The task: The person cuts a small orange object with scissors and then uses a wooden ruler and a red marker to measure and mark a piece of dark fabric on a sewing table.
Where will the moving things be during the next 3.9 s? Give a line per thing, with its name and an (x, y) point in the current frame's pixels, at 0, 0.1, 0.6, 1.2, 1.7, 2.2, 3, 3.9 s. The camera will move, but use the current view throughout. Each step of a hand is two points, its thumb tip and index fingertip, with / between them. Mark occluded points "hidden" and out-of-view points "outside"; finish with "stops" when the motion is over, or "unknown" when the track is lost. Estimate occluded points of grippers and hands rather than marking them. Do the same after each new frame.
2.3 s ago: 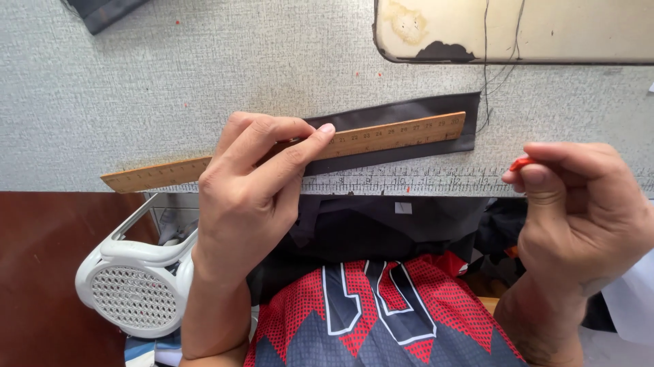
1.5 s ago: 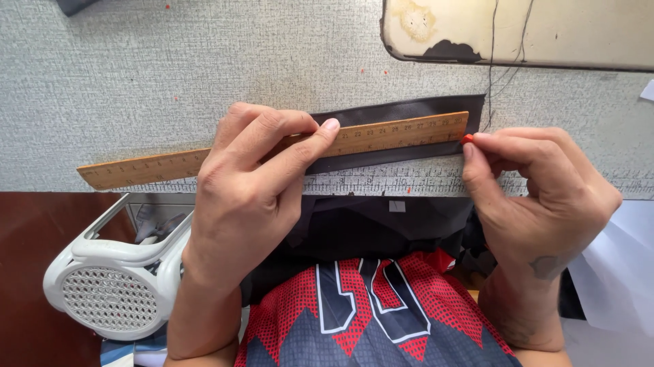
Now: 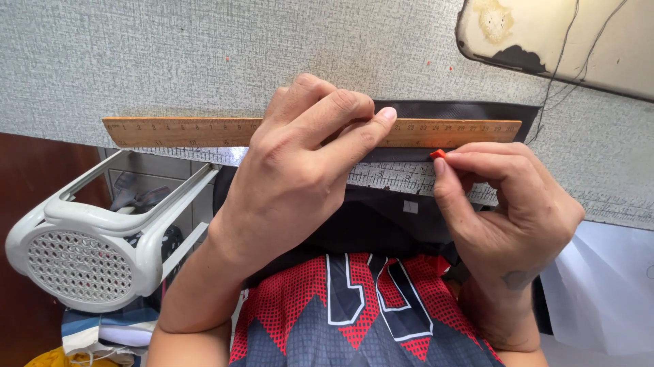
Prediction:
wooden ruler: (315, 133) (315, 133) (315, 134) (316, 136) (313, 135) (405, 80) (423, 148) (426, 155)
small red marking chalk: (437, 155) (437, 153) (454, 196) (369, 160) (361, 213) (393, 293) (410, 273) (450, 143)
left hand: (367, 125)/(391, 112) (368, 127)/(392, 113) (369, 128)/(393, 114) (368, 132)/(387, 121) (355, 132)/(386, 118) (311, 162)/(330, 141) (425, 161)/(431, 129) (425, 162)/(429, 132)
right hand: (440, 149)/(451, 162) (438, 147)/(449, 162) (457, 187)/(468, 203) (374, 161)/(377, 166) (369, 224)/(368, 228) (398, 284)/(386, 292) (419, 269)/(406, 267) (454, 145)/(455, 146)

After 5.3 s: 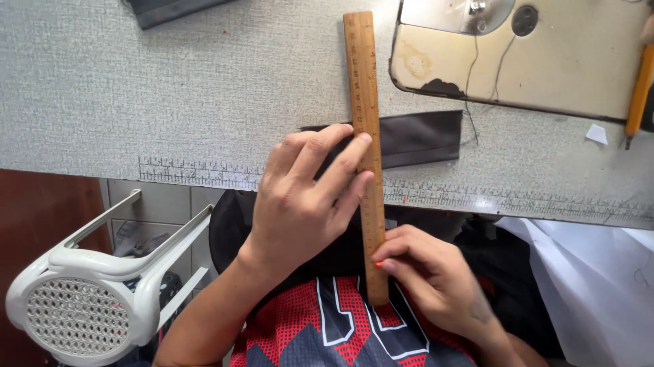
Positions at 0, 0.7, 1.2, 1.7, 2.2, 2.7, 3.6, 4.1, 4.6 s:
wooden ruler: (369, 158) (383, 161) (372, 151) (367, 142) (364, 139) (361, 139) (280, 164) (254, 169) (258, 168)
small red marking chalk: (379, 264) (385, 265) (418, 168) (390, 145) (385, 114) (409, 215) (295, 286) (284, 280) (290, 280)
dark fabric strip: (384, 142) (332, 137) (318, 129) stops
left hand: (368, 167)/(366, 138) (383, 165)/(381, 134) (370, 160)/(373, 135) (364, 157)/(371, 131) (365, 158)/(369, 130) (361, 156)/(367, 127) (233, 152)/(233, 143) (268, 169)/(247, 140) (272, 170)/(254, 140)
right hand: (385, 262)/(376, 265) (392, 261)/(382, 261) (421, 172)/(424, 166) (394, 143)/(400, 143) (392, 106)/(396, 112) (416, 220)/(404, 207) (302, 281)/(294, 281) (290, 272)/(285, 277) (297, 271)/(291, 277)

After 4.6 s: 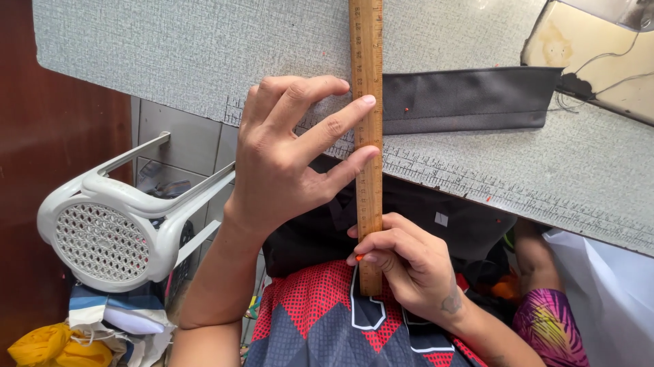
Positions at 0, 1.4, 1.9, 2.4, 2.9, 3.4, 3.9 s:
wooden ruler: (368, 135) (364, 138) (352, 140) (347, 136) (348, 150) (560, 199) outside
small red marking chalk: (360, 258) (414, 210) (382, 117) (374, 101) (407, 252) (549, 327) outside
dark fabric strip: (458, 101) (458, 101) (458, 101) (458, 101) (458, 101) (468, 97) (545, 168)
left hand: (378, 140)/(370, 103) (376, 141)/(366, 103) (366, 143)/(355, 105) (362, 142)/(350, 102) (365, 150)/(347, 110) (407, 169)/(409, 141) (552, 202)/(569, 180)
right hand: (372, 250)/(360, 255) (425, 212)/(423, 206) (391, 116)/(392, 115) (380, 97)/(386, 103) (414, 256)/(401, 248) (563, 330)/(548, 324) outside

